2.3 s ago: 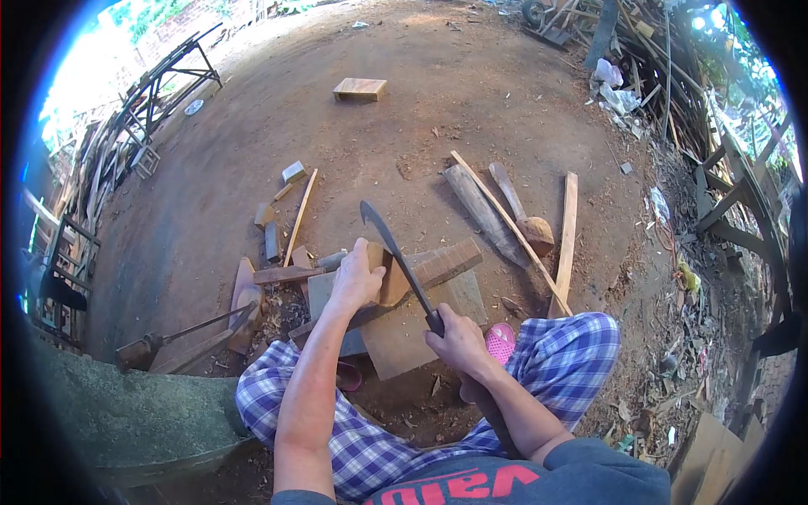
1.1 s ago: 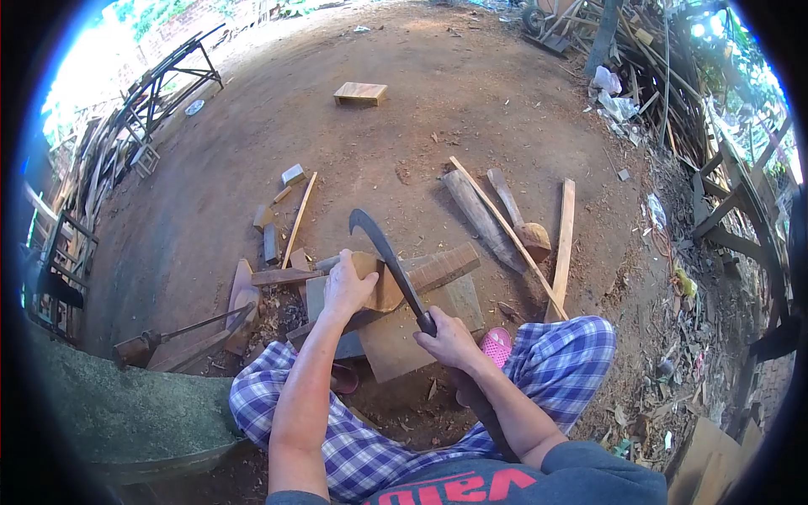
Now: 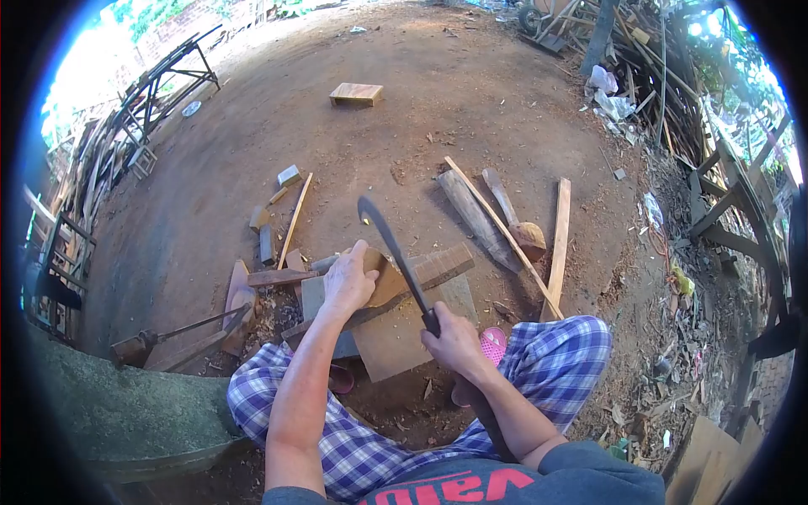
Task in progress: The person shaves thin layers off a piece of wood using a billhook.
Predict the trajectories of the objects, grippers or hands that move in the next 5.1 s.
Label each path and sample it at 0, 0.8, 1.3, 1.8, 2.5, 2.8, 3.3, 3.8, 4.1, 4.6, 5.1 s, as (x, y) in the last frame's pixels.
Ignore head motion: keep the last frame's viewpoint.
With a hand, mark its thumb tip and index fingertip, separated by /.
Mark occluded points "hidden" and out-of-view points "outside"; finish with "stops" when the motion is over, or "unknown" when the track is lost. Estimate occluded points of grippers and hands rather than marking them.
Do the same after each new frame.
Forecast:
right hand: (423, 333)/(436, 321) (420, 333)/(432, 323) (423, 332)/(436, 324) (424, 334)/(434, 322) (420, 334)/(430, 322) (416, 334)/(428, 327) (414, 334)/(424, 323) (411, 333)/(419, 322) (411, 334)/(422, 325) stops

